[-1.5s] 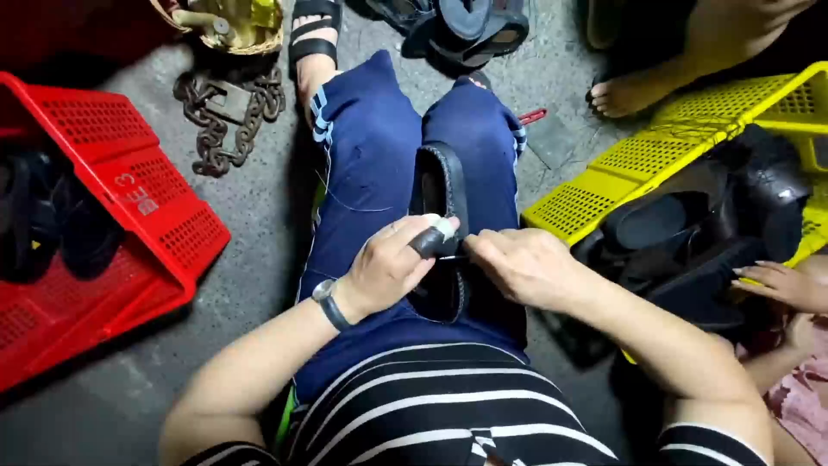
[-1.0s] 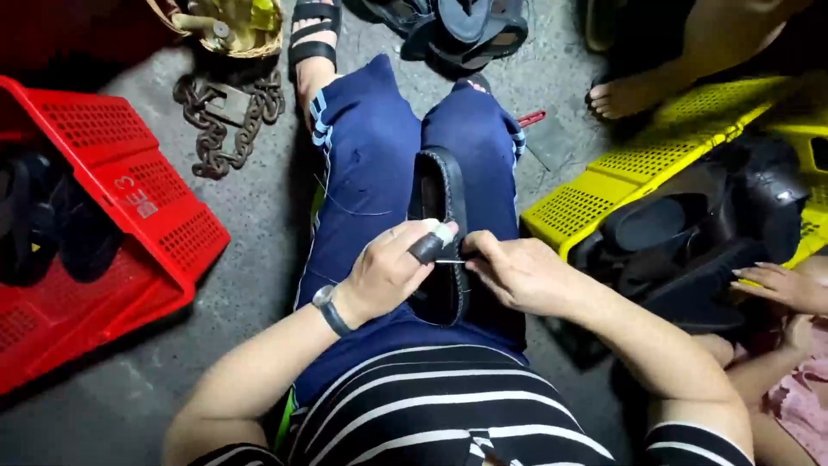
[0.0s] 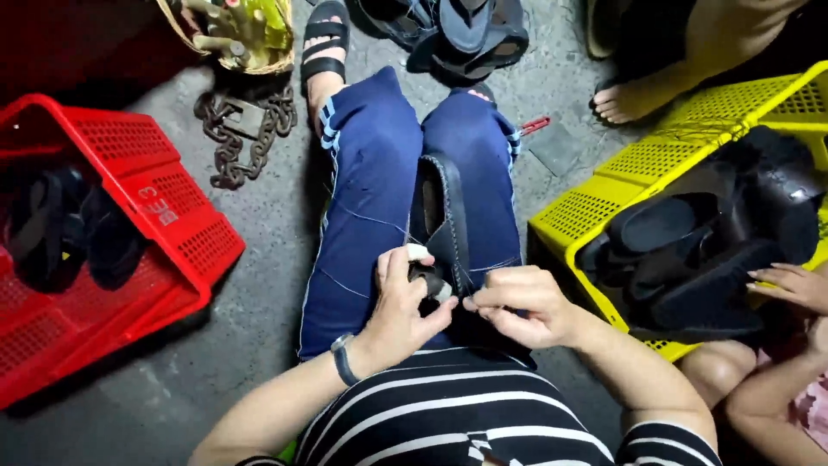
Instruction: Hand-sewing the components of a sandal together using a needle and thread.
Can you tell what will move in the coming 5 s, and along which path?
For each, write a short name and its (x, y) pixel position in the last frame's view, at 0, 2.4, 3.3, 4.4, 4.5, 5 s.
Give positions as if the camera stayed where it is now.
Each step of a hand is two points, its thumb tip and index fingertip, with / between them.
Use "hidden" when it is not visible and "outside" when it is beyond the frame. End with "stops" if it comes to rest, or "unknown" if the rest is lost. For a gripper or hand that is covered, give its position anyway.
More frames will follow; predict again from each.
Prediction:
black thong sandal: (441, 239) (498, 311) (463, 260) (462, 241) (457, 241) (454, 242)
thin sewing thread: (474, 273) hidden hidden hidden (353, 226) (492, 259)
right hand: (482, 307)/(474, 313) (593, 288)/(593, 264) (502, 287)/(483, 255) (495, 277)/(484, 256) (495, 278)/(483, 255) (560, 312)/(521, 276)

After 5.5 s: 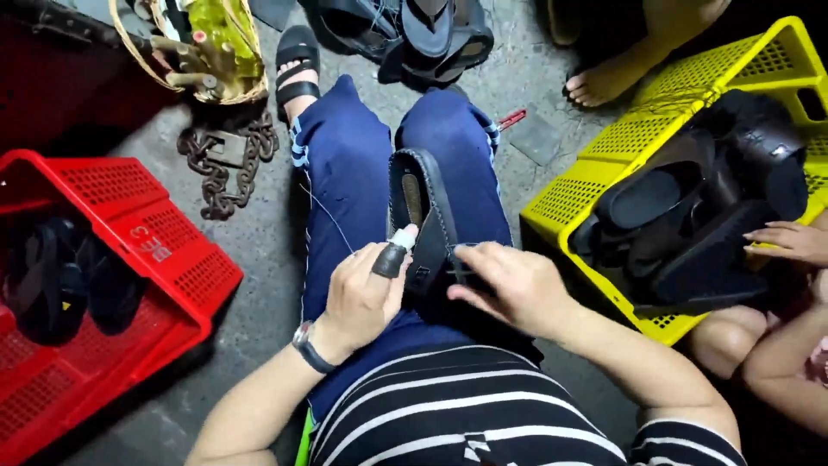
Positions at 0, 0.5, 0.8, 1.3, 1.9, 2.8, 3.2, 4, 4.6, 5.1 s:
black thong sandal: (422, 233) (426, 241) (420, 244) (419, 245) (421, 236) (480, 221) (409, 245) (426, 251) (426, 241) (422, 233)
sewing awl needle: (463, 272) (476, 271) (470, 275) (458, 283) (452, 251) hidden hidden (458, 260) (475, 271) hidden
thin sewing thread: (339, 230) (455, 254) (473, 247) (393, 253) (345, 233) (339, 250) (298, 245) (393, 247) (459, 249) (472, 250)
left hand: (410, 257)/(405, 257) (406, 262)/(400, 261) (248, 254)/(244, 202) (356, 241)/(371, 254) (442, 275)/(422, 230) (470, 335)/(503, 260) (401, 286)/(371, 295) (410, 271)/(414, 246) (384, 271)/(383, 282) (281, 251)/(277, 245)
right hand: (461, 288)/(459, 252) (492, 276)/(473, 247) (731, 230)/(753, 203) (476, 258)/(433, 239) (485, 259)/(446, 238) (521, 263)/(513, 244) (459, 256)/(441, 241) (520, 268)/(475, 239) (479, 275)/(466, 263) (535, 284)/(527, 288)

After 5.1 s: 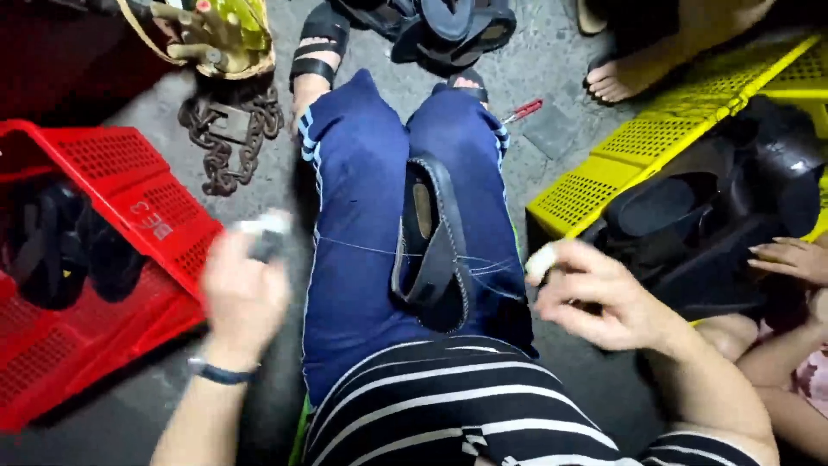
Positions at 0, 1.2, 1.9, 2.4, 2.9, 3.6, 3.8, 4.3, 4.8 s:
sewing awl needle: hidden (466, 277) hidden hidden hidden hidden (476, 257) (464, 260) hidden
thin sewing thread: (481, 264) (372, 230) (355, 234) (424, 255) (493, 276) (482, 229) (416, 260) (381, 223) (389, 211)
left hand: (283, 251)/(280, 246) (335, 199)/(335, 208) (463, 269)/(454, 232) (414, 292)/(420, 286) (423, 267)/(431, 248) (320, 222)/(312, 202) (414, 264)/(394, 274) (361, 219)/(338, 208) (456, 272)/(442, 229)
right hand: (545, 309)/(536, 312) (486, 262)/(452, 241) (488, 263)/(456, 239) (482, 270)/(468, 252) (584, 304)/(521, 264) (640, 244)/(659, 225) (489, 260)/(470, 225) (495, 266)/(461, 240) (483, 265)/(454, 244)

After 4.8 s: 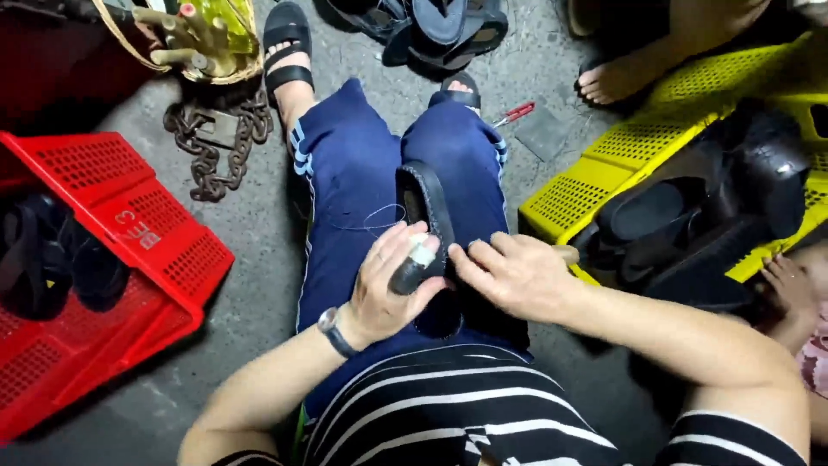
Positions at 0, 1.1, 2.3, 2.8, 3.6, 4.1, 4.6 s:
black thong sandal: (427, 243) (431, 255) (428, 250) (432, 263) (432, 258) (426, 260) (428, 268)
thin sewing thread: (380, 217) hidden (346, 259) hidden hidden (471, 256) (390, 258)
left hand: (450, 279)/(435, 235) (412, 264)/(408, 243) (452, 275)/(436, 237) (409, 283)/(410, 276) (403, 270)/(408, 281) (326, 269)/(323, 232) (338, 220)/(347, 241)
right hand: (478, 270)/(447, 249) (491, 269)/(460, 254) (476, 273)/(448, 252) (474, 284)/(455, 264) (481, 297)/(472, 294) (551, 251)/(547, 216) (472, 275)/(433, 248)

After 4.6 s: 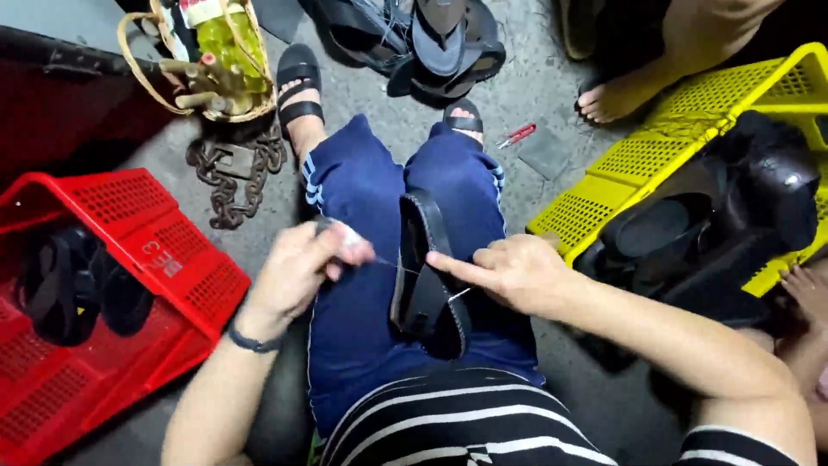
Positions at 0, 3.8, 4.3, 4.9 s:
black thong sandal: (430, 274) (435, 265) (418, 257) (410, 276)
sewing awl needle: (462, 293) hidden (437, 290) (448, 272)
right hand: (472, 279)/(433, 253) (466, 324)/(457, 277) (456, 290)/(425, 272) (495, 293)/(476, 250)

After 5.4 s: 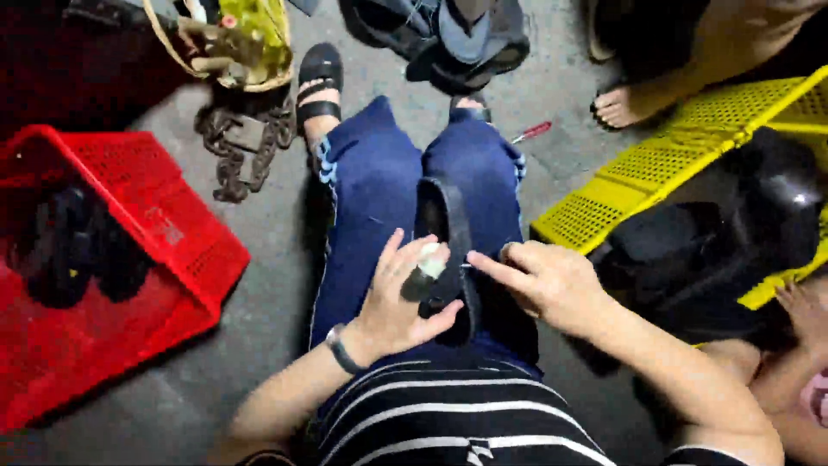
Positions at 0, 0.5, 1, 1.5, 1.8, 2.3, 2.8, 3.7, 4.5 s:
sewing awl needle: (468, 267) hidden hidden hidden hidden hidden (490, 276) hidden (495, 255)
thin sewing thread: hidden (367, 223) (415, 234) (465, 245) (496, 252) (491, 280) (427, 263) (354, 234) (480, 262)
left hand: (464, 299)/(448, 245) (463, 283)/(453, 241) (420, 297)/(411, 284) (432, 278)/(434, 265) (410, 285)/(440, 251) (385, 287)/(405, 259) (424, 266)/(393, 272) (441, 262)/(437, 244) (434, 265)/(431, 249)
right hand: (506, 275)/(472, 255) (498, 278)/(462, 252) (487, 283)/(471, 260) (514, 280)/(478, 261) (540, 333)/(494, 304) (543, 327)/(538, 323) (496, 266)/(478, 242) (505, 274)/(467, 246) (570, 272)/(521, 231)

